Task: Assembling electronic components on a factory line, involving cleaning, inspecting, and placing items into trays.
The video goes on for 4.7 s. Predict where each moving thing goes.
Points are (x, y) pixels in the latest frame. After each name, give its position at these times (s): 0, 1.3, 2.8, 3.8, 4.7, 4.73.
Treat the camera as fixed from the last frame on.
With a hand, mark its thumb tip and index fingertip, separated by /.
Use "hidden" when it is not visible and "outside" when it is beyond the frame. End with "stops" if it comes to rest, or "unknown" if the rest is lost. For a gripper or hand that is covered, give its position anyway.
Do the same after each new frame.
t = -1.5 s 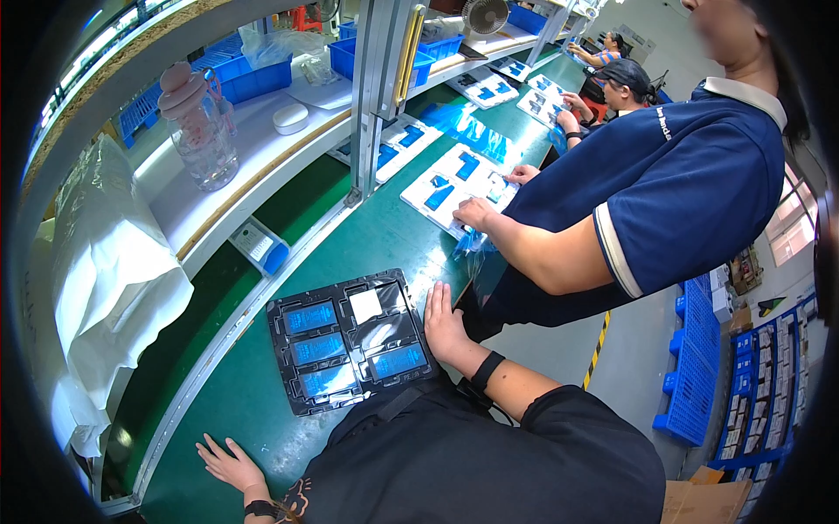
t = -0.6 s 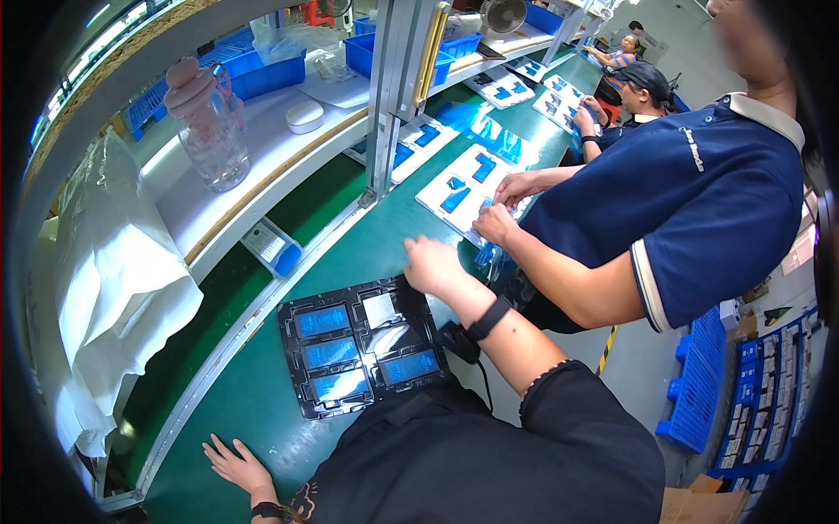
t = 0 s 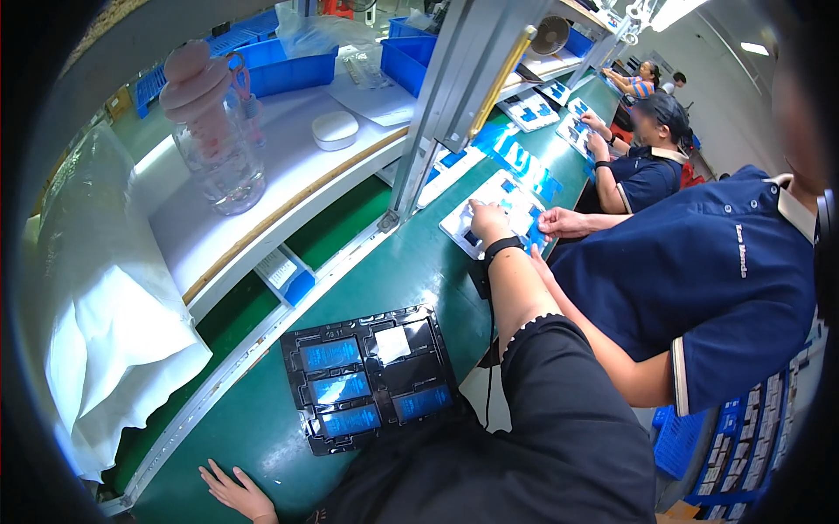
right hand: (477, 216)/(472, 205) (405, 368)/(407, 329) unknown

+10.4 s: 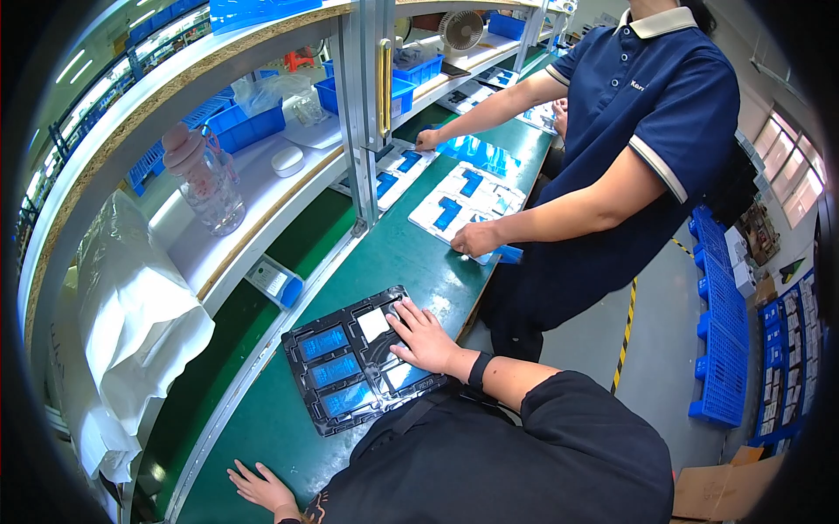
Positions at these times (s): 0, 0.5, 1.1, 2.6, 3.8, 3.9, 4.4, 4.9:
black plastic tray with blue components: (363, 359) (363, 359) (366, 358) (391, 326) (452, 302) stops
white tray with blue components: (393, 173) (393, 173) (393, 173) (393, 173) (403, 307) (402, 305) (390, 330) (387, 329)

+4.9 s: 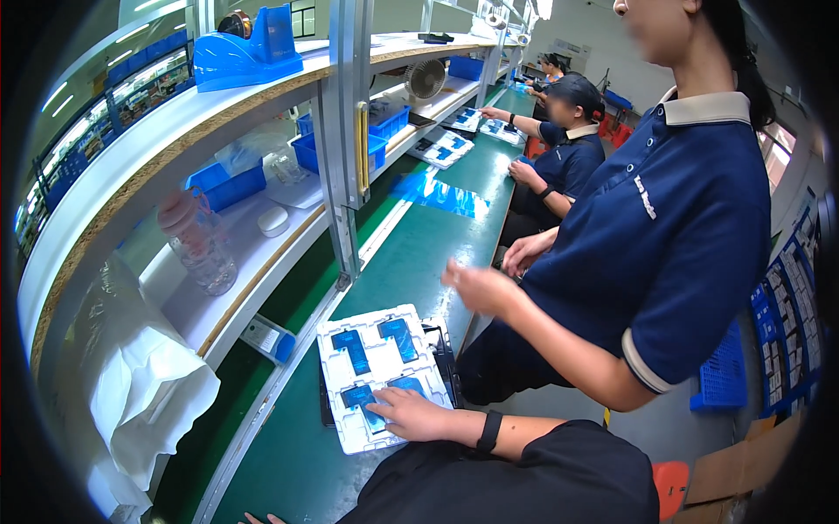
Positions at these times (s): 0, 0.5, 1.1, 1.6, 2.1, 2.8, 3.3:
right hand: (391, 426)/(368, 404) (421, 377)/(430, 343) (415, 377)/(426, 340) (411, 376)/(425, 340) (412, 376)/(425, 340) (415, 373)/(426, 340) (398, 392)/(389, 362)

